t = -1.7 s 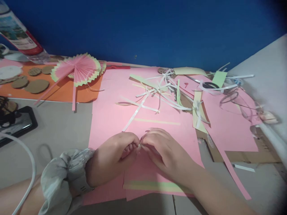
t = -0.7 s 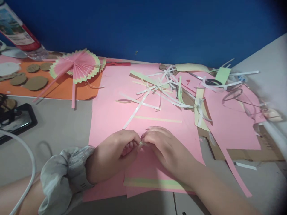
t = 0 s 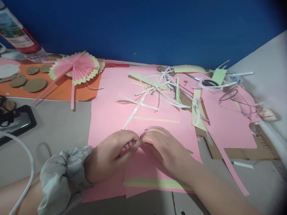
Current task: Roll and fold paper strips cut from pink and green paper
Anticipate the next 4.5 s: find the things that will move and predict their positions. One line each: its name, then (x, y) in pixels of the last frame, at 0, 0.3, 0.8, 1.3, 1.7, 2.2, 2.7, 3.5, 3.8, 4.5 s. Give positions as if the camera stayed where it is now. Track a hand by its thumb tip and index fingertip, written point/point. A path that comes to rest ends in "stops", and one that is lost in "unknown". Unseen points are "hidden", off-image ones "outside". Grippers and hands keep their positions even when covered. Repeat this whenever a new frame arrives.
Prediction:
narrow green paper strip: (139, 143) (139, 144) (141, 139) (143, 146) (143, 145) (144, 146) (130, 147) (169, 128) (157, 137) (136, 151)
white tape backing strip: hidden hidden (143, 139) (179, 137) (149, 136) (184, 115) hidden hidden hidden hidden
pink paper sheet with yellow and green stripes: (157, 153) (157, 153) (157, 153) (157, 153) (157, 153) (157, 153) (157, 153) (157, 153) (159, 157) (167, 179)
left hand: (137, 144)/(137, 151) (135, 144)/(136, 151) (136, 139)/(135, 149) (140, 146)/(142, 154) (136, 149)/(141, 157) (113, 165)/(124, 170) (116, 157)/(129, 161) (134, 153)/(142, 149) (140, 185)/(152, 152) (153, 191)/(162, 176)
right hand: (148, 144)/(142, 148) (148, 145)/(141, 149) (154, 138)/(147, 140) (149, 149)/(147, 152) (154, 138)/(150, 144) (195, 107)/(198, 117) (211, 116)/(220, 79) (175, 135)/(173, 137) unknown

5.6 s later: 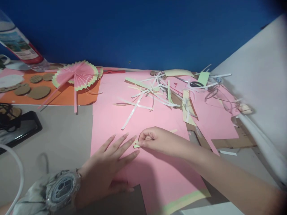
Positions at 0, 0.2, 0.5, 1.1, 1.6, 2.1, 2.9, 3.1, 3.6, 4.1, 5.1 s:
narrow green paper strip: (138, 146) (137, 146) (142, 143) (142, 144) (143, 143) (143, 143) (143, 143) (143, 143) (143, 143) (143, 143) hidden
pink paper sheet with yellow and green stripes: (170, 167) (170, 165) (166, 164) stops
left hand: (133, 186)/(140, 151) (135, 187)/(140, 151) (132, 183)/(139, 151) (133, 184)/(139, 151) (132, 186)/(139, 152) (133, 187)/(137, 150) (132, 187)/(136, 149) (132, 189)/(133, 147) (132, 185)/(133, 147) (131, 185)/(134, 147) (140, 208)/(134, 145)
right hand: (138, 143)/(143, 147) (137, 142)/(142, 148) (136, 143)/(142, 148) (138, 142)/(143, 148) (139, 143)/(144, 149) (139, 142)/(142, 148) (140, 143)/(143, 148) (139, 143)/(143, 148) (139, 143)/(143, 149) (139, 143)/(143, 149) (136, 136)/(147, 148)

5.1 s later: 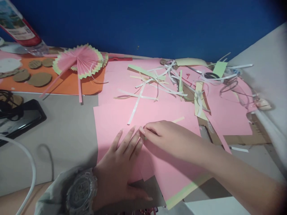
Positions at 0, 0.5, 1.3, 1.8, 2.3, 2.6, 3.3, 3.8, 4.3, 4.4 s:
narrow green paper strip: hidden hidden (158, 136) (156, 136) (154, 136) (155, 136) (155, 137) (155, 137) (148, 136) (148, 136)
left hand: (150, 200)/(142, 138) (150, 198)/(143, 138) (152, 204)/(143, 137) (148, 198)/(146, 141) (149, 198)/(148, 145) (148, 195)/(148, 145) unknown
right hand: (145, 129)/(157, 142) (150, 132)/(163, 144) (154, 135)/(164, 142) (156, 135)/(158, 142) (153, 135)/(156, 141) (152, 134)/(154, 140) (153, 136)/(158, 141) (155, 138)/(160, 141) (153, 134)/(158, 141) (153, 133)/(155, 141)

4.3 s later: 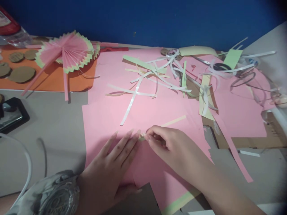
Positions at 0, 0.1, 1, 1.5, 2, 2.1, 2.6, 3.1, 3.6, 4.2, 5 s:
narrow green paper strip: (143, 139) (143, 138) (155, 136) (155, 136) (155, 136) (155, 135) (155, 135) (155, 138) (159, 135) stops
left hand: (142, 186)/(140, 143) (142, 187)/(140, 143) (142, 186)/(140, 144) (141, 186)/(141, 144) (142, 181)/(143, 142) (141, 182)/(142, 144) (143, 180)/(146, 141) (143, 179)/(144, 142) (143, 179)/(146, 143) (142, 180)/(146, 145) (149, 173)/(151, 136)
right hand: (149, 136)/(154, 145) (148, 136)/(152, 144) (156, 133)/(161, 140) (156, 134)/(160, 140) (156, 133)/(160, 140) (157, 133)/(160, 140) (156, 134)/(161, 140) (162, 129)/(163, 137) (160, 130)/(171, 138) (160, 131)/(169, 141) (157, 131)/(168, 141)

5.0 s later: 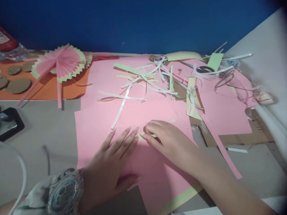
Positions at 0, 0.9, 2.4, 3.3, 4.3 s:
left hand: (139, 174)/(140, 137) (136, 175)/(139, 140) (131, 180)/(130, 147) (134, 181)/(134, 140) (145, 182)/(145, 139)
right hand: (146, 132)/(155, 141) (151, 132)/(152, 140) (150, 132)/(152, 141) (153, 129)/(162, 138) (150, 130)/(153, 138)

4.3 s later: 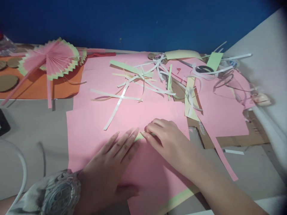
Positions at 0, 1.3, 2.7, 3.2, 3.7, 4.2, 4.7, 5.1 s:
narrow green paper strip: (140, 136) (140, 137) (145, 135) stops
left hand: (141, 186)/(141, 141) (137, 188)/(137, 144) (141, 181)/(142, 139) (140, 181)/(142, 140) (140, 180)/(141, 139) (139, 181)/(141, 140) (148, 175)/(148, 136) (144, 177)/(145, 137)
right hand: (147, 132)/(149, 140) (146, 132)/(149, 140) (149, 133)/(156, 135) (155, 130)/(161, 137) (155, 129)/(160, 135) (156, 129)/(161, 137) (155, 132)/(155, 139) (155, 129)/(156, 137)

